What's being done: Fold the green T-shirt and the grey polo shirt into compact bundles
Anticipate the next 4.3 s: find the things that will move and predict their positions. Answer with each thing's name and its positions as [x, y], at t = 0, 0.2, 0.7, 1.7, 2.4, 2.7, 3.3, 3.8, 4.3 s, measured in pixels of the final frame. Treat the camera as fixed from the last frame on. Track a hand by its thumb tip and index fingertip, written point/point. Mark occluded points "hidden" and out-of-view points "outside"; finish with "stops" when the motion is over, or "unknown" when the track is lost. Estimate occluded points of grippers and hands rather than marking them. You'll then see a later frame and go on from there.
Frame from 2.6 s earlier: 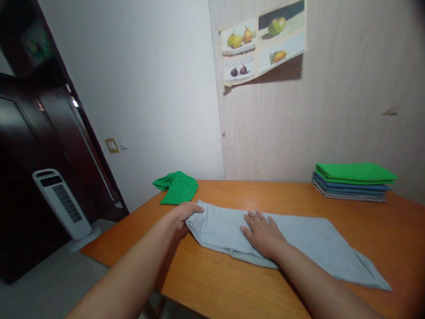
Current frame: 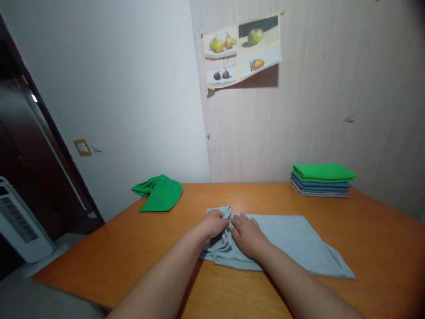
grey polo shirt: [276, 241] [276, 241] [276, 241] [271, 240] [273, 239] [272, 239] [269, 237] [268, 236] [266, 238]
left hand: [231, 226]/[229, 227] [232, 231]/[230, 230] [224, 223]/[226, 217] [215, 217]/[219, 215] [230, 229]/[230, 216] [231, 232]/[232, 218] [229, 230]/[233, 222] [233, 232]/[236, 221] [234, 232]/[237, 221]
right hand: [232, 228]/[230, 221] [234, 228]/[231, 219] [232, 223]/[230, 215] [227, 244]/[224, 241] [231, 249]/[227, 246] [232, 250]/[228, 248] [232, 254]/[228, 249] [233, 255]/[230, 252] [234, 253]/[232, 255]

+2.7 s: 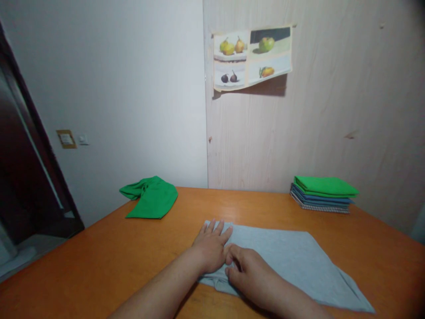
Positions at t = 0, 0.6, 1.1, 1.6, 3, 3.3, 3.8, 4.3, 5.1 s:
grey polo shirt: [279, 259] [276, 257] [274, 255] [272, 258] [256, 263] [256, 259] stops
left hand: [232, 247]/[232, 230] [230, 246]/[233, 235] [234, 248]/[236, 234] [235, 248]/[238, 234] [246, 272]/[237, 235] stops
right hand: [233, 271]/[229, 268] [234, 276]/[229, 270] [235, 277]/[231, 273] [236, 275]/[234, 277] [244, 248]/[250, 231] [262, 249]/[267, 235] [288, 249]/[291, 236] unknown

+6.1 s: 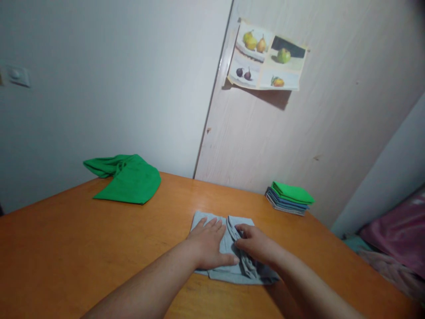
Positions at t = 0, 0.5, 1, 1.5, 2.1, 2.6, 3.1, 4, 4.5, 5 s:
left hand: [240, 263]/[227, 228] [241, 261]/[228, 227] [241, 262]/[227, 228] [240, 264]/[228, 228] [240, 264]/[227, 228] [240, 263]/[228, 229] [233, 247]/[228, 229] [231, 250]/[227, 229] [227, 240]/[222, 222] [219, 226]/[210, 218]
right hand: [238, 244]/[231, 235] [241, 227]/[236, 227] [232, 231]/[231, 221] unknown

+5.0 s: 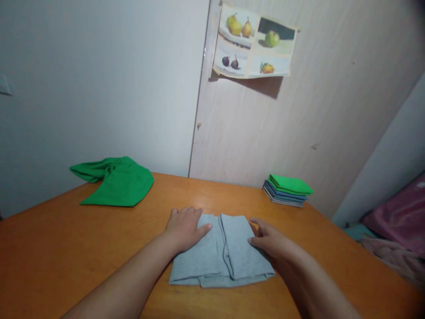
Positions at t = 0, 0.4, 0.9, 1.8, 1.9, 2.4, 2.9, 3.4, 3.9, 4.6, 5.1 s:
grey polo shirt: [222, 248] [222, 265] [223, 268] [225, 273] [224, 272] [225, 273] [207, 279] [207, 280] [225, 262] [221, 259] [221, 258]
left hand: [211, 224]/[202, 217] [204, 234]/[194, 234] [207, 242]/[220, 232] [208, 241]/[216, 230] [208, 242]/[215, 230] [210, 242]/[211, 231] unknown
right hand: [251, 240]/[248, 221] [250, 234]/[255, 236] [250, 238]/[259, 239] [257, 249]/[260, 249] [257, 249]/[257, 246] [252, 267]/[249, 250] outside/[208, 317] outside/[218, 312] [247, 292]/[241, 262] [237, 254]/[234, 251] [244, 272]/[235, 244]

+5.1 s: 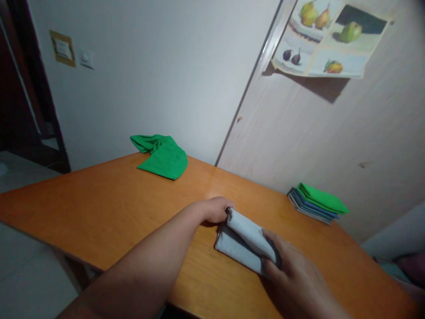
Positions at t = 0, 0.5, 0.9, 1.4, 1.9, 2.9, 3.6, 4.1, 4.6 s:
grey polo shirt: [247, 241] [249, 242] [250, 245] [251, 246] [255, 248] [252, 245] [249, 243] [252, 245] [256, 245]
left hand: [224, 220]/[232, 220] [221, 220]/[226, 220] [221, 210]/[226, 212] [254, 213]/[252, 216] [262, 243]/[252, 220] [263, 261]/[251, 220] unknown
right hand: [269, 258]/[263, 234] [277, 273]/[260, 251] [279, 272]/[268, 247] [277, 281]/[261, 255] [289, 283]/[289, 264] [293, 279]/[291, 285] [255, 240]/[254, 225] [265, 236]/[259, 225] [294, 227]/[284, 236]

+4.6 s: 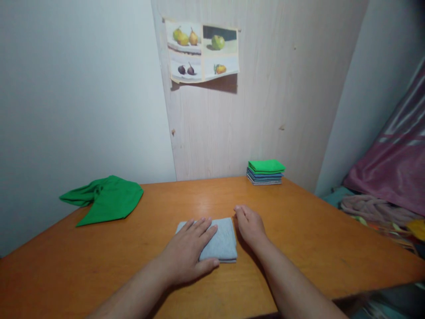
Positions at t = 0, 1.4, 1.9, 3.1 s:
grey polo shirt: [209, 241] [208, 217] [218, 227] [210, 224]
left hand: [215, 268]/[217, 229] [209, 208]/[213, 206] [203, 200]/[221, 204] [200, 210]/[200, 209]
right hand: [238, 207]/[236, 218] [240, 199]/[230, 204] [228, 209]/[220, 210] [223, 220]/[220, 217]

